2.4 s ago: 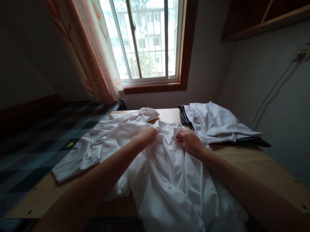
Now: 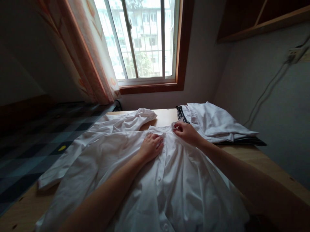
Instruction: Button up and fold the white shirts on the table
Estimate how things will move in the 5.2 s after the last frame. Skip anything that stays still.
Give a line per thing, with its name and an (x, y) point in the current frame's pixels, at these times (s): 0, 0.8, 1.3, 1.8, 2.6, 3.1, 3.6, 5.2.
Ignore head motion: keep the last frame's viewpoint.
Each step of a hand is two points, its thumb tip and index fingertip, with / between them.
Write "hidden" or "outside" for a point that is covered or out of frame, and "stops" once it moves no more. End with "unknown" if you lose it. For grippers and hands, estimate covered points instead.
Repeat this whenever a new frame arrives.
left hand: (162, 144)/(163, 141) (162, 145)/(166, 139) (161, 141)/(165, 140) (160, 140)/(165, 140) (158, 139)/(163, 138) (159, 139)/(164, 137) (159, 139)/(164, 137) (157, 137)/(161, 135)
right hand: (175, 130)/(173, 130) (166, 143)/(162, 143) (194, 170)/(196, 162) (211, 201)/(217, 205) (209, 150)/(216, 157) (232, 136)/(235, 140) (227, 123)/(229, 124) unknown

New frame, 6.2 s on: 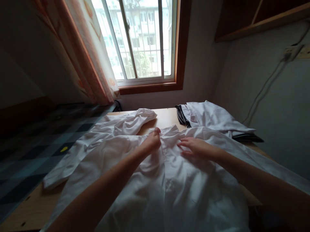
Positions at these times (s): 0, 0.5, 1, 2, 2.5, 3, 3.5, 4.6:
left hand: (158, 133)/(162, 134) (165, 134)/(165, 134) (166, 134)/(165, 135) (168, 133)/(167, 136) (165, 133)/(165, 135) (157, 133)/(156, 126) (156, 131)/(154, 130) (150, 128)/(146, 133)
right hand: (180, 151)/(177, 147) (177, 130)/(173, 127) (179, 126)/(177, 127) (179, 124)/(177, 120) (179, 124)/(183, 128) (181, 129)/(178, 125) (181, 128)/(178, 125) (183, 127)/(179, 126)

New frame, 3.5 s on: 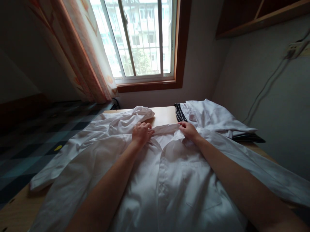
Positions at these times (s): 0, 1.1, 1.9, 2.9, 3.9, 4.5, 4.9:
left hand: (153, 131)/(151, 129) (147, 127)/(143, 132) (149, 127)/(147, 121) (159, 133)/(163, 129) (163, 132)/(162, 135) (168, 140)/(170, 133) (168, 142)/(170, 135)
right hand: (179, 128)/(176, 125) (181, 127)/(177, 125) (179, 124)/(177, 123) (173, 130)/(169, 127) (172, 131)/(171, 124) (171, 133)/(169, 127) (171, 133)/(169, 127)

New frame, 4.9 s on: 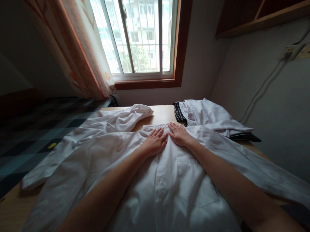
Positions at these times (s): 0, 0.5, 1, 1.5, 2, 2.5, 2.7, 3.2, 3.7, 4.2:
left hand: (167, 141)/(168, 133) (167, 147)/(166, 137) (159, 139)/(153, 131) (154, 135)/(150, 130) (153, 136)/(152, 130) (154, 136)/(152, 129) (160, 138)/(160, 130) (163, 143)/(161, 133) (141, 132)/(142, 129) (150, 141)/(143, 134)

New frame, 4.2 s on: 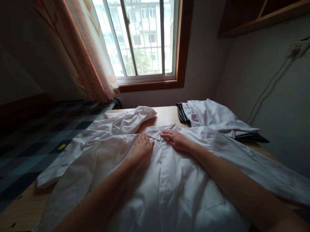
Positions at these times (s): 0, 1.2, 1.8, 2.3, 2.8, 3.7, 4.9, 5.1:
left hand: (154, 142)/(147, 135) (151, 135)/(146, 125) (160, 140)/(160, 133) (162, 141)/(160, 130) (162, 141)/(165, 143) (167, 152)/(165, 139) (167, 160)/(166, 139) (167, 160)/(166, 139)
right hand: (168, 140)/(159, 136) (168, 140)/(160, 134) (168, 140)/(161, 139) (172, 141)/(163, 143) (173, 140)/(165, 144) (182, 152)/(176, 157) (182, 140)/(182, 133) (173, 134)/(172, 130)

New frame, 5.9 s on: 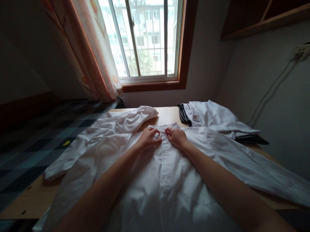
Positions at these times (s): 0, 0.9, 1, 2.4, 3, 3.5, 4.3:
left hand: (161, 139)/(160, 135) (162, 135)/(160, 133) (160, 134)/(160, 134) (163, 135)/(162, 134) (163, 134)/(162, 135) (163, 132)/(162, 135) (161, 135)/(163, 135)
right hand: (168, 133)/(166, 132) (169, 130)/(167, 132) (166, 129)/(168, 133) (168, 136)/(170, 137) (165, 133)/(164, 134) stops

